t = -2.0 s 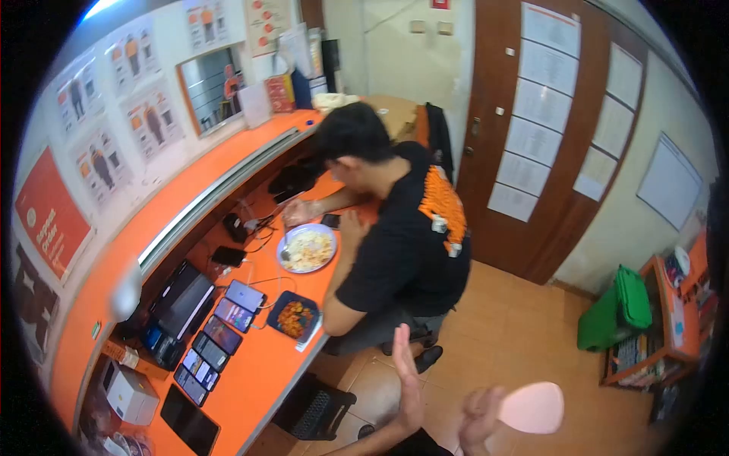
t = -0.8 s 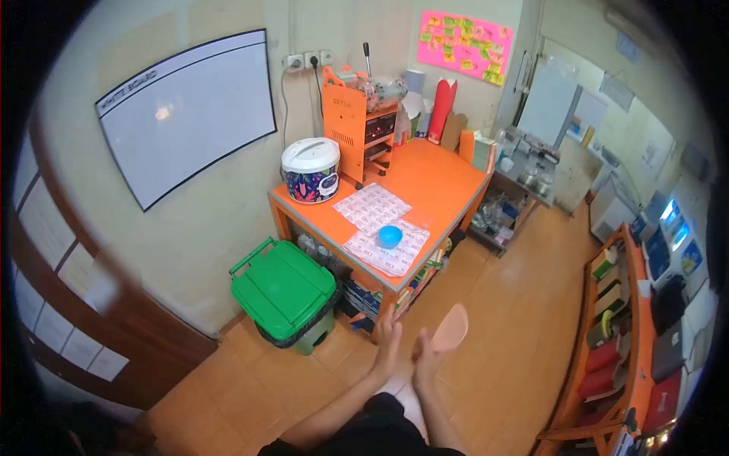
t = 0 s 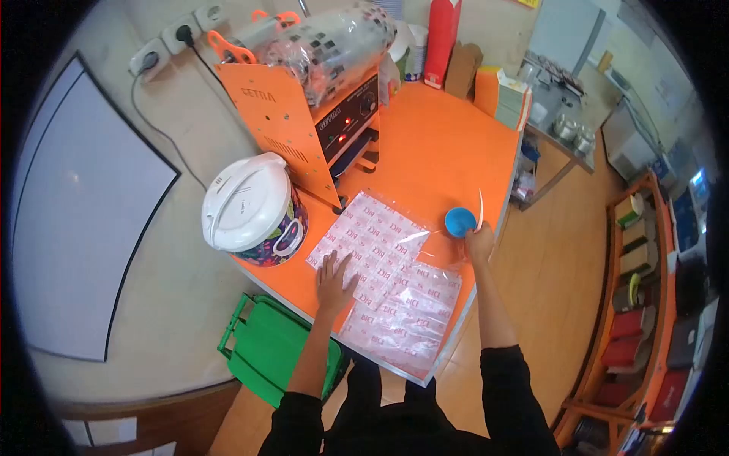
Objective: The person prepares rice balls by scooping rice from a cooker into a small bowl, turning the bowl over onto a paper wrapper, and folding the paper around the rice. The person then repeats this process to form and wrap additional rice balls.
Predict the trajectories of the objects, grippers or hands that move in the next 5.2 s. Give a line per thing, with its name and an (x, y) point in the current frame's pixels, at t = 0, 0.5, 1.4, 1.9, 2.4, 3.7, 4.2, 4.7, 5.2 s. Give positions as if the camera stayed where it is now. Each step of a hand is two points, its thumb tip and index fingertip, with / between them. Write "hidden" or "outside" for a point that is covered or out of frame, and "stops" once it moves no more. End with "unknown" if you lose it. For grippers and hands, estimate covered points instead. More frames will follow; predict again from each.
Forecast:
pink plastic rice paddle: (480, 215) (406, 231) (444, 266) stops
plastic pack of printed wrappers: (368, 245) (359, 252) (357, 257) (362, 260) (363, 260) (376, 258) (380, 249) stops
pink printed paper wrapper sheet: hidden hidden hidden hidden hidden (376, 287) (389, 266) (401, 310) (409, 314)
left hand: (357, 277)/(349, 255) (341, 286)/(335, 276) (371, 319)/(374, 303) (377, 314)/(377, 311) (378, 316)/(377, 313) (347, 295)/(338, 273) (346, 288)/(334, 275) (337, 282)/(324, 272) (376, 336)/(362, 324)
right hand: (472, 227)/(478, 229) (425, 253)/(440, 241) (383, 305)/(390, 308) (388, 308)/(390, 304) (391, 312)/(390, 303) (410, 326)/(408, 321) (438, 283)/(432, 262) (440, 346)/(437, 347) (420, 355)/(422, 357)

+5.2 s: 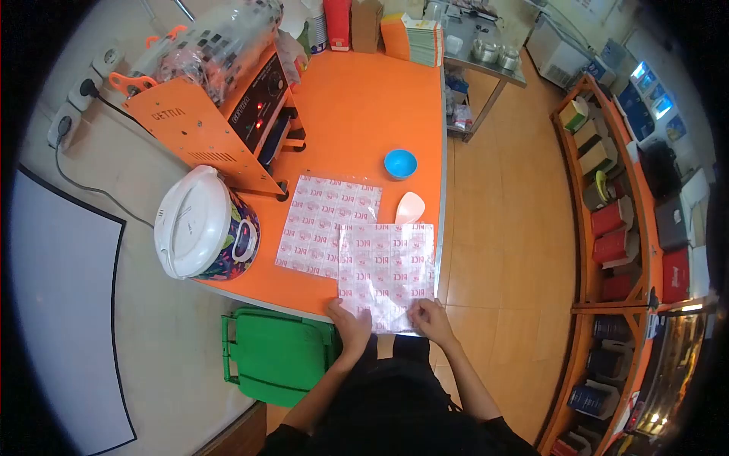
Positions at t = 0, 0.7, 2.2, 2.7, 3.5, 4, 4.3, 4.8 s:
pink plastic rice paddle: (409, 210) (402, 216) (436, 254) (437, 151) (385, 237) (387, 243) (384, 246) (375, 257)
small blue bowl: (400, 164) (400, 164) (400, 164) (400, 164) (390, 261) (390, 264) (388, 265) (382, 270)
floral rice cooker with white lid: (207, 226) (207, 226) (207, 226) (207, 226) (212, 235) (231, 257) (233, 262) (236, 253)
plastic pack of printed wrappers: (326, 222) (326, 222) (375, 264) hidden hidden hidden hidden hidden
pink printed paper wrapper sheet: (386, 275) (336, 287) (377, 278) (381, 272) (375, 281) stops
left hand: (362, 308)/(342, 301) (296, 296)/(295, 266) (351, 307)/(345, 294) (362, 308)/(346, 295) (177, 247)/(170, 240) (233, 281)/(197, 262) (182, 236)/(172, 233) (115, 140)/(120, 149)
right hand: (413, 312)/(416, 313) (397, 237)/(397, 230) (431, 284)/(437, 275) (430, 177)/(434, 176) (406, 257)/(412, 258) (405, 258)/(412, 259) (404, 261)/(410, 260) (400, 267)/(409, 271)

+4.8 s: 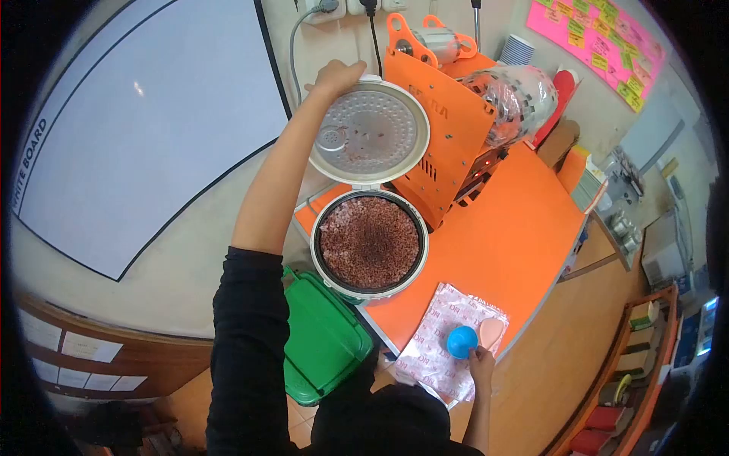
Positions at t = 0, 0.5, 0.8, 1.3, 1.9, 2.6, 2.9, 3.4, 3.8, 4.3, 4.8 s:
pink plastic rice paddle: (489, 335) (490, 334) (467, 276) (346, 215) (379, 236) (371, 240) (379, 253) (366, 206) (378, 243) (389, 216) (395, 220)
left hand: (362, 65)/(351, 75) (340, 204)/(332, 195) (348, 315)/(319, 292) (385, 302)/(315, 281) (386, 303)/(316, 282) (388, 303)/(320, 283) (387, 304)/(318, 283) (387, 303)/(316, 282) (388, 302)/(320, 283) (453, 363)/(451, 322) (452, 361)/(444, 324)
right hand: (471, 349)/(473, 355) (478, 347)/(483, 345) (473, 306)/(482, 274) (366, 225)/(363, 214) (403, 249)/(389, 233) (386, 246)/(388, 240) (399, 275)/(389, 255) (381, 209)/(377, 204) (388, 251)/(397, 248) (405, 227)/(401, 222) (415, 234)/(413, 231)

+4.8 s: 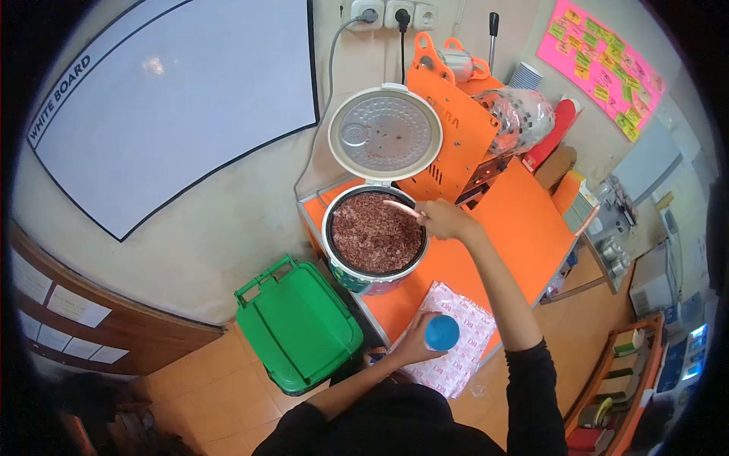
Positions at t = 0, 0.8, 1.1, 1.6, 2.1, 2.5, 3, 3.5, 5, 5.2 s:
pink plastic rice paddle: (404, 209) (361, 197) (379, 208) (393, 191) (397, 200) (388, 200) (388, 203) (407, 188) (382, 185) (371, 192)
small blue bowl: (442, 333) (394, 307) (366, 307) (353, 204) (381, 202) (368, 204) (361, 204) (357, 205) (346, 223) (332, 231)
left hand: (444, 350)/(439, 313) (407, 321)/(365, 282) (374, 323)/(347, 281) (366, 212)/(341, 193) (391, 200)/(363, 185) (368, 183)/(361, 189) (347, 180)/(364, 188) (349, 210)/(345, 194) (331, 214)/(343, 204) (313, 225)/(329, 217)
right hand: (421, 222)/(419, 221) (372, 196)/(378, 191) (404, 213)/(397, 205) (406, 194)/(409, 192) (403, 204)/(407, 210) (394, 206)/(398, 212) (407, 222)/(411, 218) (427, 205)/(431, 197) (400, 187)/(395, 179) (386, 196)/(385, 188)

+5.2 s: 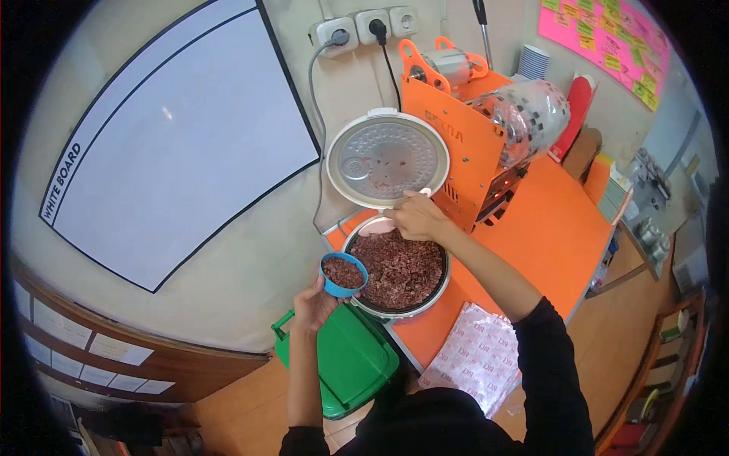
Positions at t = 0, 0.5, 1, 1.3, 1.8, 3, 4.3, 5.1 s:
pink plastic rice paddle: (382, 226) (388, 236) (393, 223) (392, 246) (407, 236) (373, 249) (371, 245) (398, 246)
small blue bowl: (343, 275) (337, 283) (365, 252) (378, 249) (363, 247) (362, 256) (368, 255) (372, 297)
left hand: (321, 274)/(339, 260) (316, 286)/(330, 267) (353, 241)/(357, 234) (370, 227)/(377, 224) (340, 239)/(360, 235) (382, 277)/(353, 245) (351, 242)/(358, 239) (389, 328)/(352, 284)
right hand: (398, 227)/(396, 219) (400, 238)/(408, 234) (409, 230)/(415, 225) (408, 266)/(413, 261) (431, 254)/(433, 238) (391, 258)/(386, 258) (387, 253)/(387, 258) (397, 246)/(409, 235)

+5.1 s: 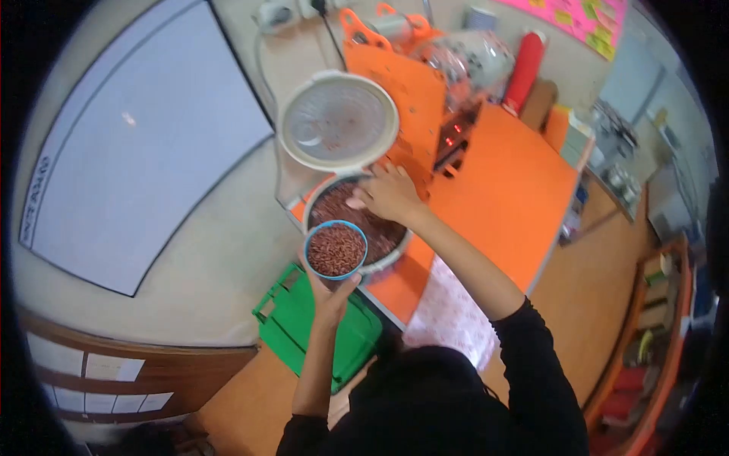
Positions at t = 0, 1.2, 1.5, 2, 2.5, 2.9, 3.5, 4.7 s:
pink plastic rice paddle: (358, 202) (378, 202) stops
small blue bowl: (336, 250) (523, 282) (521, 271) stops
pink printed paper wrapper sheet: (453, 317) (462, 311) (465, 311) (461, 312) (463, 314) (467, 313) stops
left hand: (357, 277)/(315, 240) (427, 350)/(435, 346) (439, 347)/(438, 346) (432, 301)/(433, 305) (429, 288)/(428, 303) (420, 312)/(419, 322) (414, 309)/(416, 313) (468, 307)/(475, 304)
right hand: (354, 198)/(366, 186) (522, 275)/(535, 275) (498, 293)/(508, 283) (490, 325)/(488, 328) (462, 331)/(467, 312) stops

